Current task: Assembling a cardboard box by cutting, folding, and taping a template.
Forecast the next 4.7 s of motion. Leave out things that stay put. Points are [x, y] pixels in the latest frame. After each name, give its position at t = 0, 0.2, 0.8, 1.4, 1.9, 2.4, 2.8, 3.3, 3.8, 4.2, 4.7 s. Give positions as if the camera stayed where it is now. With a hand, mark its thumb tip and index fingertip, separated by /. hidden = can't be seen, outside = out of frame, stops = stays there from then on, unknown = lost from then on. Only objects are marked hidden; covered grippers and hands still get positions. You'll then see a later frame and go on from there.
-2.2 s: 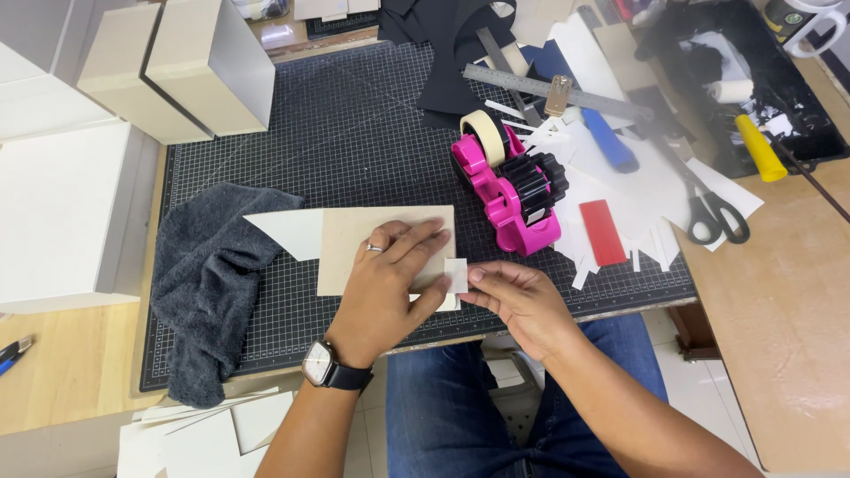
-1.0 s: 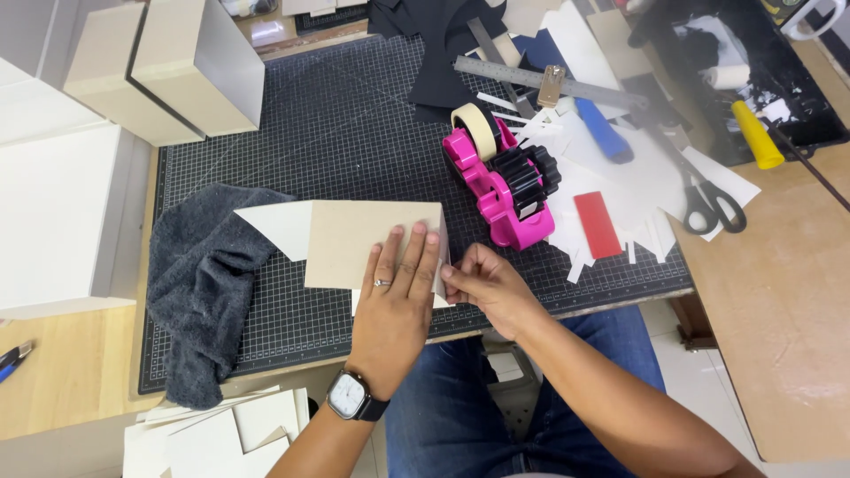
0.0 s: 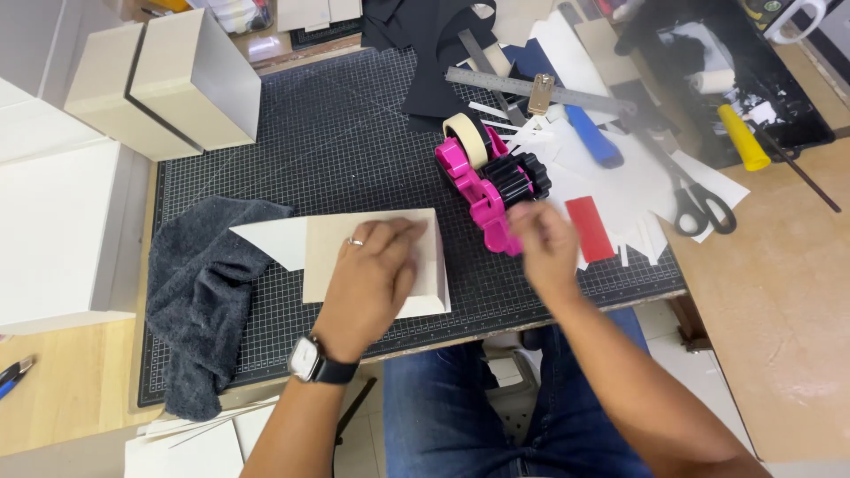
piece of masking tape: hidden hidden [507, 208] [507, 208] [442, 223] [436, 224] [435, 224] [436, 225] [436, 225] [428, 228] hidden
left hand: [409, 263]/[424, 231] [408, 246]/[424, 215] [405, 250]/[421, 218] [409, 249]/[421, 218] [409, 251]/[416, 216] [410, 246]/[423, 220] [410, 248]/[428, 222] [414, 248]/[432, 219] [437, 227]/[432, 218] [436, 236]/[428, 218] [404, 251]/[428, 237]
right hand: [513, 215]/[513, 220] [546, 144]/[538, 141] [508, 157]/[505, 165] [514, 200]/[517, 194] [458, 223]/[451, 219] [450, 224]/[444, 221] [450, 224]/[445, 221] [445, 223]/[444, 224] [441, 228]/[449, 226] [437, 216]/[439, 215] [550, 148]/[540, 148]

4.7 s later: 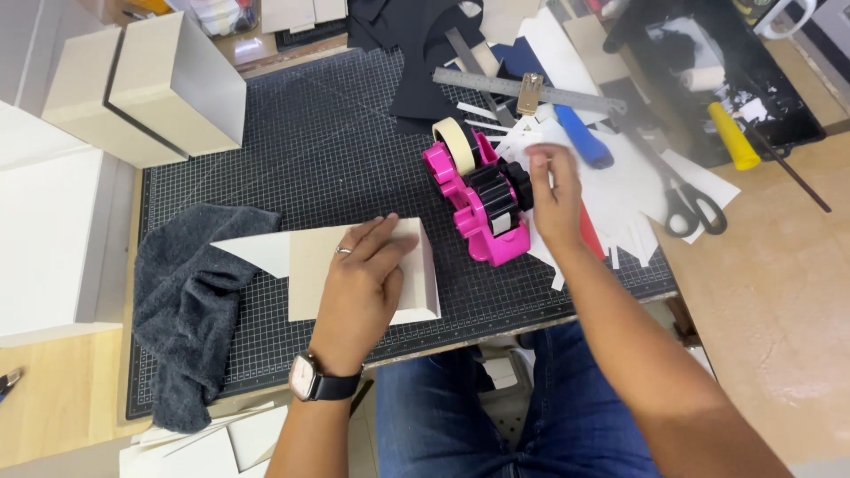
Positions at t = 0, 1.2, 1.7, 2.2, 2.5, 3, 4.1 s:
piece of masking tape: hidden [473, 174] [429, 251] [426, 254] [427, 255] [429, 257] hidden
left hand: [389, 260]/[414, 245] [381, 258]/[400, 252] [396, 260]/[402, 250] [413, 264]/[403, 249] [417, 251]/[403, 252] [413, 273]/[413, 232] [417, 300]/[413, 239]
right hand: [537, 151]/[528, 150] [480, 169]/[491, 171] [446, 254]/[438, 251] [442, 253]/[434, 254] [441, 254]/[434, 256] [435, 255]/[435, 258] [431, 293]/[451, 267]

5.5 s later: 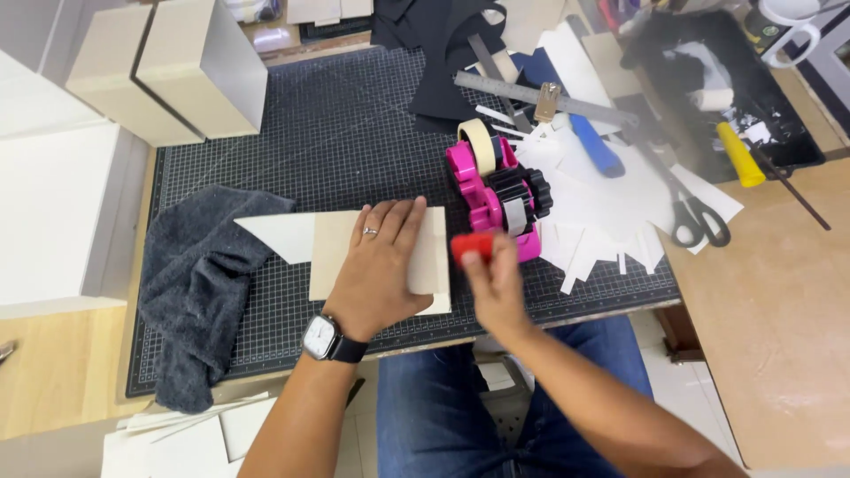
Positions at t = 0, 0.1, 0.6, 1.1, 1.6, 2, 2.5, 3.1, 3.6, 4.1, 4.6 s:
beige cardboard box: [377, 258] [376, 257] [378, 256] [379, 255] [374, 260] [364, 255] [370, 250] [395, 256] stops
red plastic scraper: [474, 247] [465, 233] [464, 255] [455, 290] [592, 226] stops
long thin glue brush: [789, 186] [789, 186] [789, 186] [789, 186] [789, 186] [789, 186] [789, 186] [789, 186] [789, 186] [807, 135] [791, 136]
left hand: [424, 300]/[422, 201] [424, 302]/[424, 202] [438, 299]/[425, 205] [442, 296]/[424, 201] [405, 304]/[416, 193] [417, 221]/[342, 139] [423, 206]/[353, 143] [480, 270]/[463, 245] [467, 247]/[456, 241] [473, 242]/[466, 236] [476, 239]/[474, 231]
right hand: [468, 252]/[475, 243] [459, 242]/[463, 233] [461, 263]/[462, 251] [455, 294]/[458, 282] [594, 240]/[630, 210] [362, 425]/[380, 342] [386, 358]/[373, 336] [459, 282]/[454, 244] [787, 200]/[845, 194] [844, 129]/[824, 137] [821, 126]/[794, 142]

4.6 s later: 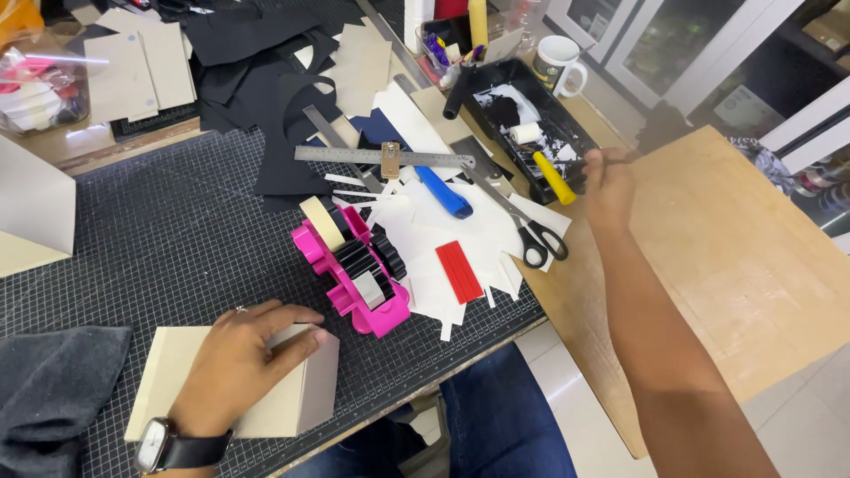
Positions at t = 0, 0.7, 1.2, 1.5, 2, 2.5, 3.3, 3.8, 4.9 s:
long thin glue brush: [578, 162] [626, 219] [429, 455] [432, 467] outside [428, 419] [445, 358] [449, 343] [439, 315]
left hand: [321, 337]/[323, 324] [323, 330]/[316, 329] [324, 323]/[322, 327] [327, 321]/[327, 324] [330, 322]/[330, 327] [312, 304]/[334, 330] [311, 304]/[327, 337] [308, 298]/[331, 335] [316, 301]/[321, 342]
right hand: [596, 149]/[586, 162] [600, 186]/[593, 195] [416, 455]/[402, 437] [411, 474]/[401, 456] outside [417, 423]/[401, 416] [441, 353]/[416, 351] [446, 340]/[421, 336] [440, 307]/[420, 317]

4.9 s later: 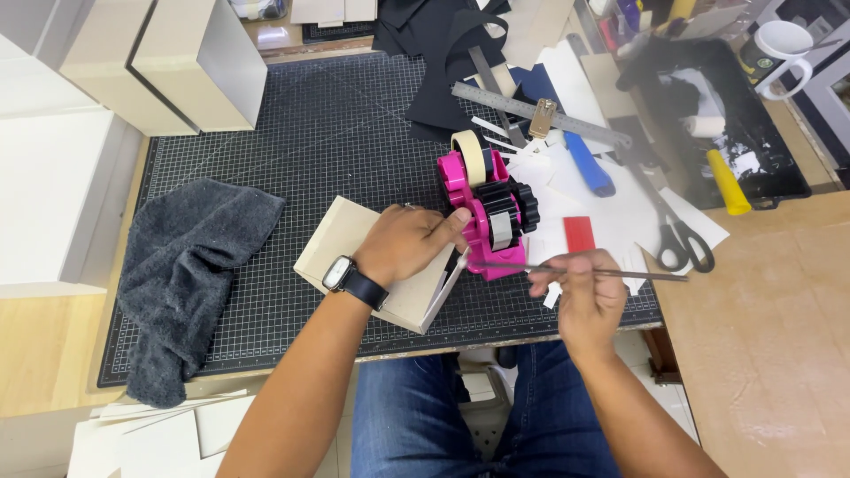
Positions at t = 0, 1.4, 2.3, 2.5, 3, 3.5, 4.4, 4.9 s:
beige cardboard box: [379, 264] [378, 263] [378, 264] [373, 266] [368, 274] [377, 283] [372, 287] [370, 252]
long thin glue brush: [574, 271] [546, 353] [615, 275] [789, 228] [749, 212] stops
left hand: [473, 216]/[454, 258] [466, 213]/[466, 254] [478, 216]/[444, 259] [465, 225]/[465, 266] [460, 247]/[463, 283] [464, 279]/[441, 294] [459, 284]/[475, 271] [455, 245]/[473, 224]
right hand: [583, 262]/[555, 267] [542, 356]/[527, 343] [615, 267]/[593, 259] [796, 199]/[776, 198] [838, 223]/[830, 215] [445, 373]/[428, 304] [434, 402]/[403, 373] [448, 344]/[458, 333]

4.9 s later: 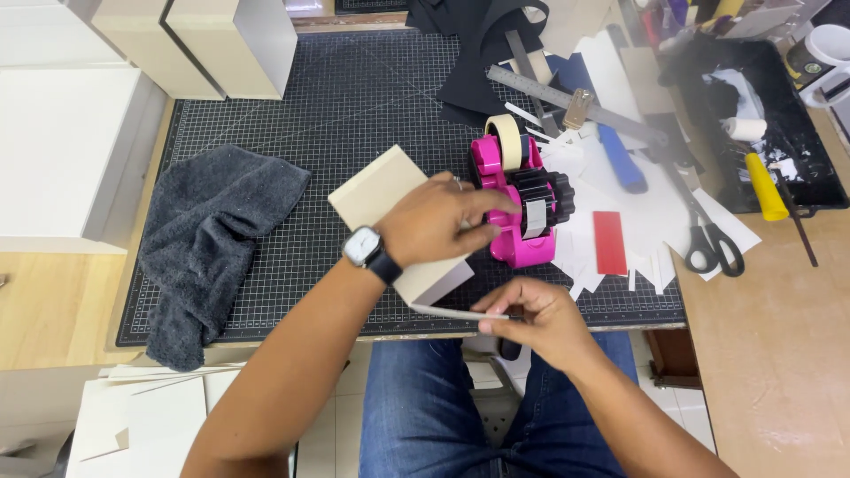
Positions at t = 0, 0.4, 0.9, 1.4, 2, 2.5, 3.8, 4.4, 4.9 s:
beige cardboard box: [406, 230] [418, 219] [415, 226] [415, 226] [420, 223] [420, 221] [418, 212] stops
dark grey towel: [212, 236] [212, 236] [240, 233] [260, 254] [228, 233] stops
left hand: [498, 228]/[518, 208] [386, 164]/[391, 119] [257, 289]/[249, 282] [244, 286]/[246, 276] [477, 196]/[472, 181] [482, 207]/[473, 205] [429, 274]/[431, 242] stops
right hand: [480, 328]/[490, 318] [498, 294]/[531, 262] [354, 345]/[330, 295] [342, 358]/[294, 333] [484, 289]/[495, 249] [465, 273]/[470, 258] [469, 253]/[464, 236] [473, 247]/[461, 230] [472, 247]/[461, 228]

